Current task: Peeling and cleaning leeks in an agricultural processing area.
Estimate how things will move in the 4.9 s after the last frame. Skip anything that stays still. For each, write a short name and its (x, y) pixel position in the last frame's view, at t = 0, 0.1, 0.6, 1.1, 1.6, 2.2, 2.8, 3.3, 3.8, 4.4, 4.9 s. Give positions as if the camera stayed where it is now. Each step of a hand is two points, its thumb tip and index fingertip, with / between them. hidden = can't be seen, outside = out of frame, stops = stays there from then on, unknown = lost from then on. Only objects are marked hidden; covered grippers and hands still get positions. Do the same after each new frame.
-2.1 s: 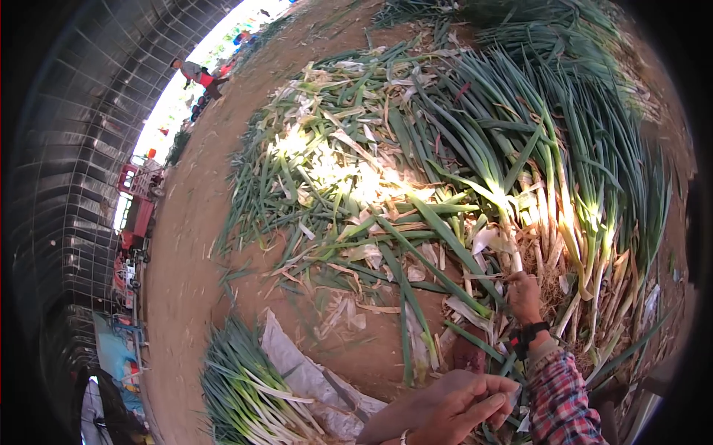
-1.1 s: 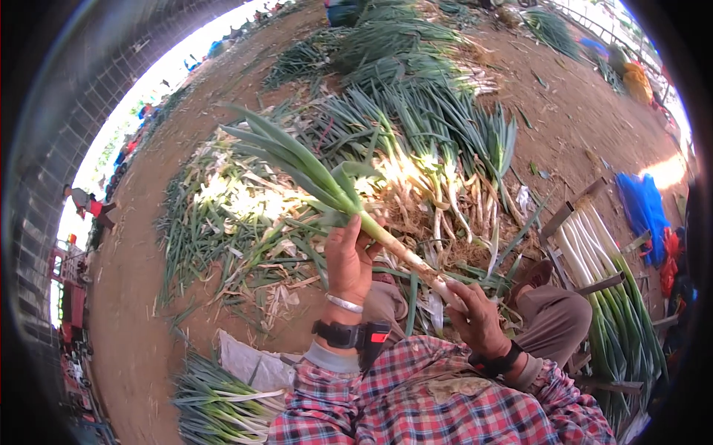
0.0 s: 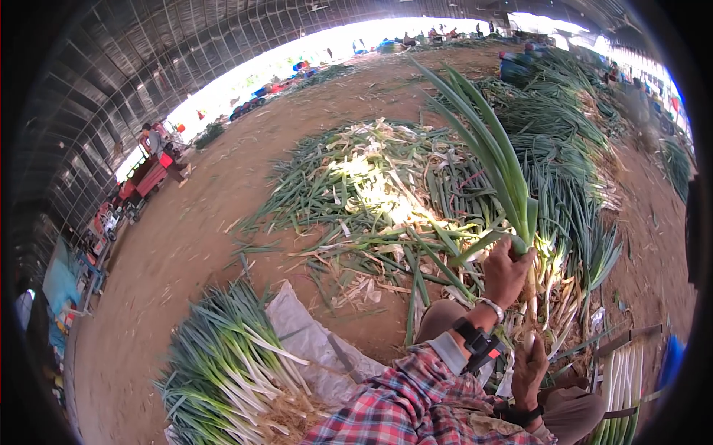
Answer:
thick leek with long white stalk: (525, 251) (528, 249) (549, 231) (539, 301) (537, 302) (529, 267) (529, 297) (519, 277) (467, 209) (437, 194) (405, 250)
left hand: (533, 248)/(523, 251) (538, 254)/(528, 255) (492, 329)/(491, 321) (555, 249)/(563, 261) (549, 254)/(553, 257) (531, 218)/(537, 219) (546, 263)/(544, 251) (526, 242)/(534, 244) (432, 147)/(444, 159) (372, 124)/(416, 128) (378, 210)/(419, 216)
right hand: (520, 348)/(526, 336) (525, 346)/(533, 332) (537, 345)/(543, 329) (535, 320)/(532, 312) (549, 308)/(528, 313) (517, 380)/(522, 373) (521, 322)/(530, 319) (509, 380)/(513, 377) (508, 429)/(513, 425) (483, 353)/(493, 340) (512, 346)/(507, 350)

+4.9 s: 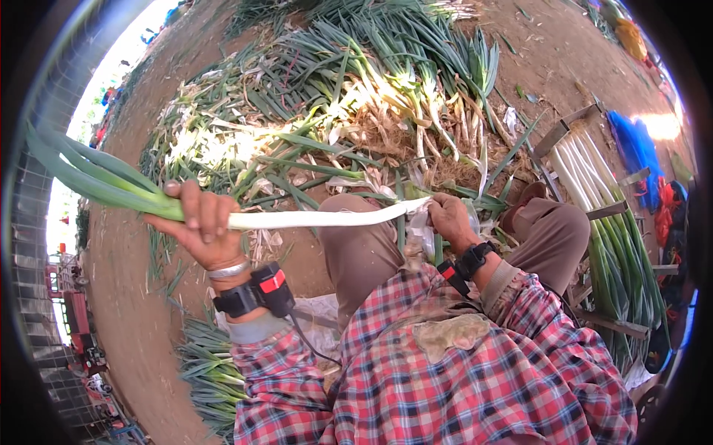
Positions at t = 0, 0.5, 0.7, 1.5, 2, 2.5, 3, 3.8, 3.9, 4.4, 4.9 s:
thick leek with long white stalk: (212, 217) (179, 282) (182, 273) (139, 297) (166, 372) hidden hidden hidden hidden hidden hidden
leek with forked green leaves: hidden hidden hidden hidden hidden hidden hidden (314, 155) (316, 154) (367, 111) (349, 123)
left hand: (144, 219)/(173, 188) (109, 283)/(125, 279) (92, 295)/(106, 286) (93, 293)/(98, 267) (149, 365)/(143, 354) (184, 336)/(189, 337) (287, 155)/(298, 164) (338, 181)/(330, 186) (342, 181)/(337, 184) (370, 146)/(371, 150) (328, 92)/(348, 93)
right hand: (427, 204)/(425, 210) (487, 218)/(491, 222) (457, 211)/(458, 204) (334, 306)/(334, 300) (334, 324)/(330, 313) (397, 177)/(406, 181) (399, 170)/(401, 170) (373, 201)/(372, 203) (376, 182)/(376, 184) (375, 129)/(375, 125) (373, 136)/(375, 135)

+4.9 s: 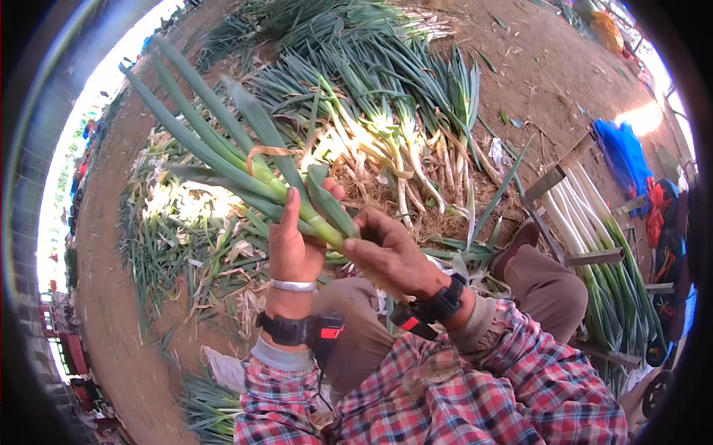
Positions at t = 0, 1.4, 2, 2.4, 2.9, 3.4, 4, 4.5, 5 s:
leek with forked green leaves: (321, 227) (293, 254) (288, 285) (255, 311) (282, 307) (305, 310) (283, 318) (225, 339) (288, 340)
left hand: (293, 189)/(317, 180) (262, 295)/(248, 294) (112, 354)/(111, 342) (201, 289)/(233, 247) (286, 295)/(281, 272) (308, 298)/(294, 287) (277, 316)/(268, 294) (154, 318)/(163, 294) (217, 302)/(257, 287)
right hand: (350, 245)/(353, 237) (401, 342)/(402, 326) (402, 368)/(384, 369) (386, 387)/(366, 377) (340, 351)/(335, 340) (352, 343)/(368, 334) (390, 312)/(386, 311) (450, 318)/(446, 300) (349, 366)/(363, 352)

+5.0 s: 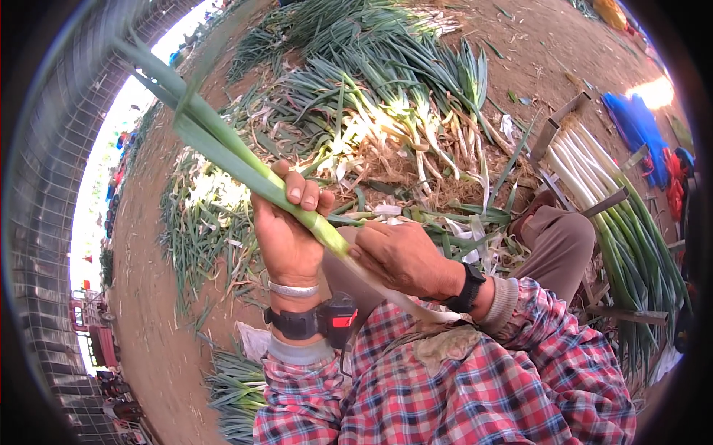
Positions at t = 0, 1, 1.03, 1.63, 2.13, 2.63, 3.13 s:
leek with forked green leaves: (306, 217) (304, 212) (304, 214) (205, 207) (270, 191) (283, 198) (280, 207)
left hand: (259, 180)/(289, 161) (268, 185)/(296, 175) (274, 191)/(301, 180) (171, 196)/(193, 170) (256, 190)/(274, 171) (273, 191)/(292, 173) (263, 202)/(290, 180)
right hand: (357, 257)/(371, 250) (373, 260)/(378, 251) (379, 264)/(384, 255) (474, 276)/(476, 271) (339, 246)/(328, 226) (346, 253)/(351, 241) (343, 260)/(352, 246)

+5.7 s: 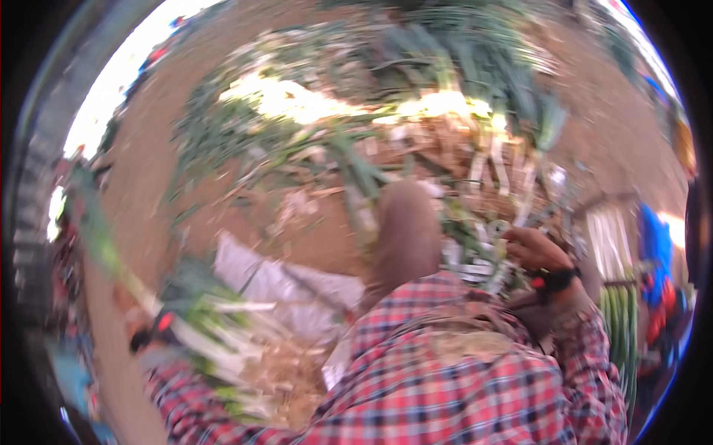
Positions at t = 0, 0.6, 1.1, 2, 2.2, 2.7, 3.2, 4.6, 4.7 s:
slender leek with curved stalk: (496, 141) (496, 141) (493, 123) (492, 177) (459, 174) (423, 182) (406, 141) (418, 139) (397, 127)
left hand: (131, 273)/(129, 266) (445, 139)/(449, 137) (464, 151)/(469, 155) (480, 166)/(483, 161) (453, 181)/(453, 180) (439, 164)/(435, 157) (389, 105)/(401, 119) (412, 111)/(419, 120) (386, 94)/(395, 103)
right hand: (510, 247)/(507, 241) (508, 196)/(506, 198) (476, 170)/(476, 178) (510, 181)/(495, 169) (482, 177)/(475, 168) (436, 202)/(421, 177) (477, 232)/(481, 226) (459, 201)/(464, 193) (460, 229)/(464, 223)

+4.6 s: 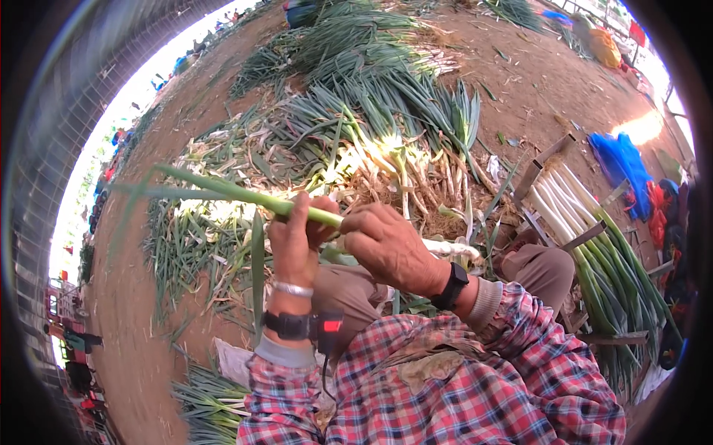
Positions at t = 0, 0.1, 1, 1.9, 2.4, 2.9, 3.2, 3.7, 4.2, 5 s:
slender leek with curved stalk: (312, 214) (301, 205) (203, 241) (188, 263) (169, 296) (212, 292) (230, 280) (245, 269) (215, 279) (215, 270)
left hand: (296, 194)/(309, 195) (275, 186)/(289, 188) (162, 223)/(175, 212) (126, 256)/(144, 219) (156, 283)/(173, 261) (185, 291)/(218, 289) (200, 284)/(236, 285) (227, 265)/(245, 267) (185, 274)/(193, 281) (206, 258)/(220, 238)
right hand: (359, 254)/(356, 246) (373, 275)/(370, 269) (353, 272)/(353, 258) (320, 315)/(322, 304) (306, 326)/(313, 319) (314, 302)/(312, 292) (322, 300)/(319, 290) (338, 265)/(339, 263) (451, 244)/(448, 246) (339, 315)/(330, 305)

